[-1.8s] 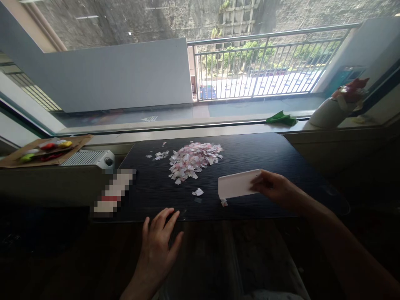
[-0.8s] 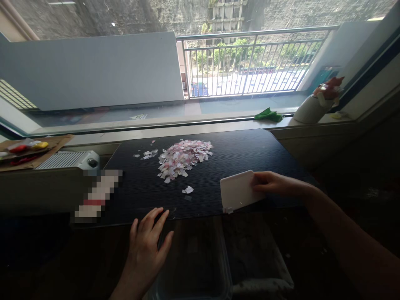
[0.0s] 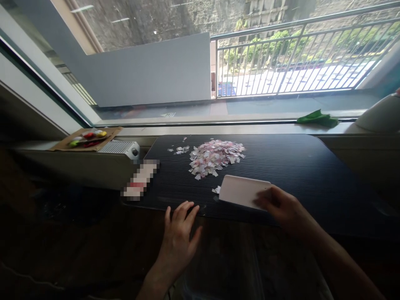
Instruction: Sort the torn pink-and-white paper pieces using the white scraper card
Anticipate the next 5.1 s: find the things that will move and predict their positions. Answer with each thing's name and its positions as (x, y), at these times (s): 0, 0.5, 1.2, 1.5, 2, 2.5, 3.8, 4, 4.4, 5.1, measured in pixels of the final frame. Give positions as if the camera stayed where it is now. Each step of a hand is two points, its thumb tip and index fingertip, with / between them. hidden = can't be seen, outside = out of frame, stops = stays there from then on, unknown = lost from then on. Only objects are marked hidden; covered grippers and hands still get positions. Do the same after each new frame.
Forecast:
white scraper card: (244, 192) (236, 199) (236, 187) (230, 190) (230, 196) (234, 207) (273, 186) (273, 186) (275, 185) (267, 189)
clump of white paper scraps: (216, 190) (213, 190) hidden hidden hidden (219, 186) (231, 191) (230, 192) (232, 188) (231, 195)
left hand: (194, 224)/(199, 208) (194, 225)/(199, 207) (194, 226)/(200, 207) (194, 226)/(199, 207) (194, 227)/(199, 207) (195, 226)/(200, 208) (230, 190)/(229, 193) (226, 189)/(226, 191) (227, 188)/(228, 191) (201, 197)/(205, 192)
right hand: (256, 199)/(256, 199) (249, 203)/(247, 203) (247, 194)/(247, 194) (242, 195)/(243, 195) (243, 202)/(241, 201) (250, 210)/(249, 211) (286, 194)/(283, 192) (286, 194)/(284, 191) (286, 194)/(285, 192) (282, 196)/(279, 195)

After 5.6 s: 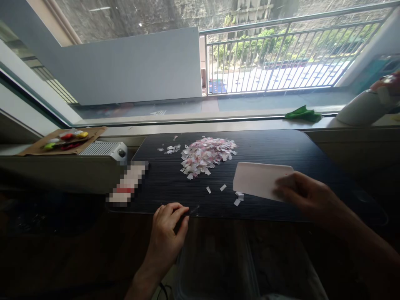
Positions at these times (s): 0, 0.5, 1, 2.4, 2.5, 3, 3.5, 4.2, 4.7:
white scraper card: (261, 181) (241, 174) (275, 187) (274, 195) (276, 196) (215, 176) (273, 180) (288, 196) (278, 195)
clump of white paper scraps: (239, 198) (238, 197) (261, 214) hidden hidden hidden hidden hidden hidden
narrow white paper strip: (209, 190) (209, 190) (209, 190) (209, 190) (209, 190) (209, 190) (250, 206) (250, 207) (255, 216)
narrow white paper strip: (223, 187) (223, 187) (223, 187) (223, 187) (223, 187) (223, 187) (255, 202) (268, 217) hidden
left hand: (186, 216)/(190, 210) (186, 222)/(191, 214) stops
right hand: (273, 187)/(270, 185) (254, 176)/(253, 175) (289, 189)/(289, 188) (287, 196)/(289, 195) (292, 197)/(294, 196) (226, 175)/(228, 173) (288, 181)/(285, 181) (301, 197)/(300, 197) (294, 195)/(292, 195)

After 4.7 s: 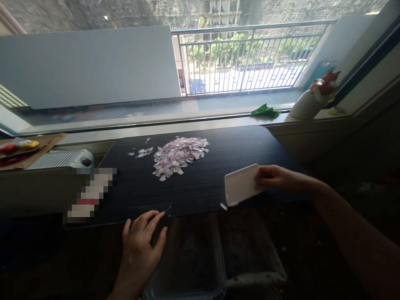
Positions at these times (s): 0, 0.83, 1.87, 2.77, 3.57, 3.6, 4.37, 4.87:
white scraper card: (243, 184) (240, 186) (195, 165) (213, 181) (239, 178) (242, 178) (239, 175) (242, 167)
square white paper scrap: hidden hidden hidden (191, 196) (213, 187) (226, 188) stops
right hand: (254, 182)/(254, 183) (249, 186)/(250, 186) (207, 166)/(205, 170) (221, 183)/(222, 186) (249, 180)/(248, 180) (252, 180)/(251, 180) (253, 179)/(251, 178) (255, 172)/(255, 172)

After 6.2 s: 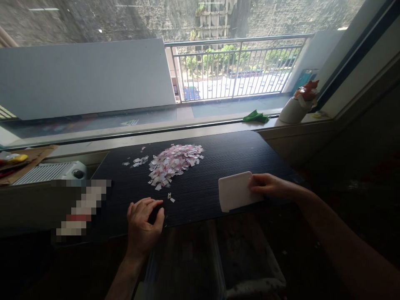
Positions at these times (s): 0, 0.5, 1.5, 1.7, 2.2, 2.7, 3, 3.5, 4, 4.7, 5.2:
white scraper card: (238, 191) (220, 181) (195, 191) (218, 182) (222, 182) (225, 183) (233, 181) (243, 192) (239, 186) (200, 183) (194, 179)
small printed paper scraps: (171, 197) (171, 197) (196, 200) (201, 200) (204, 201) (223, 205) (227, 205) (234, 214) hidden hidden hidden
left hand: (160, 208)/(162, 204) (160, 209)/(163, 204) (159, 208)/(162, 204) (159, 209)/(162, 204) (159, 209)/(162, 204) (159, 209)/(162, 204) (159, 209)/(162, 204) (159, 209)/(162, 205) (158, 209)/(162, 205) (159, 222)/(164, 214) (157, 232)/(161, 219)
right hand: (249, 191)/(251, 190) (230, 185)/(233, 184) (210, 186)/(214, 185) (227, 181)/(231, 180) (231, 180)/(231, 180) (234, 181)/(236, 180) (242, 181)/(244, 180) (254, 191)/(256, 192) (248, 187)/(250, 189) (210, 185)/(210, 186) (203, 181)/(201, 182)

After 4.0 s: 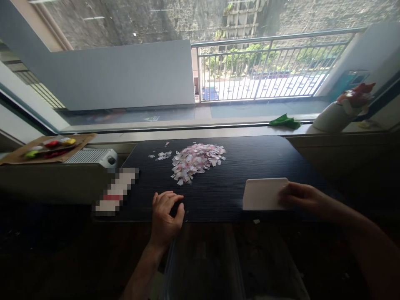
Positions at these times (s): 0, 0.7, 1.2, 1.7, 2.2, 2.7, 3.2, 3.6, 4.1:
white scraper card: (266, 194) (224, 184) (217, 179) (227, 185) (216, 194) (221, 197) (219, 203) (225, 201) (218, 197)
left hand: (180, 203)/(184, 199) (180, 215)/(184, 208) (177, 225)/(182, 213) stops
right hand: (278, 197)/(278, 199) (235, 188)/(234, 189) (227, 183)/(224, 183) (236, 192)/(236, 191) (227, 198)/(227, 199) (233, 200)/(231, 201) (231, 206)/(231, 207) (238, 205)/(236, 206) (233, 203)/(231, 202)

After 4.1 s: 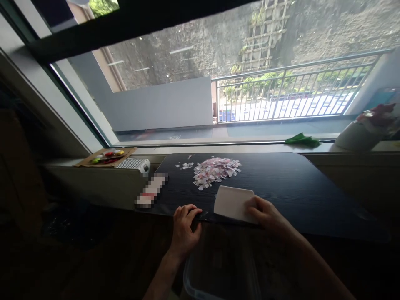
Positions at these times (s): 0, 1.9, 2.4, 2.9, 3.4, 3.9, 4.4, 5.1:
white scraper card: (234, 203) (247, 183) (247, 183) (246, 184) (250, 190) (251, 189) (251, 189) (237, 169)
right hand: (249, 209)/(247, 209) (257, 190)/(256, 186) (258, 190)/(256, 186) (256, 190)/(256, 186) (261, 194)/(260, 190) (262, 195)/(260, 191) (261, 194)/(259, 189) (244, 174)/(244, 169)

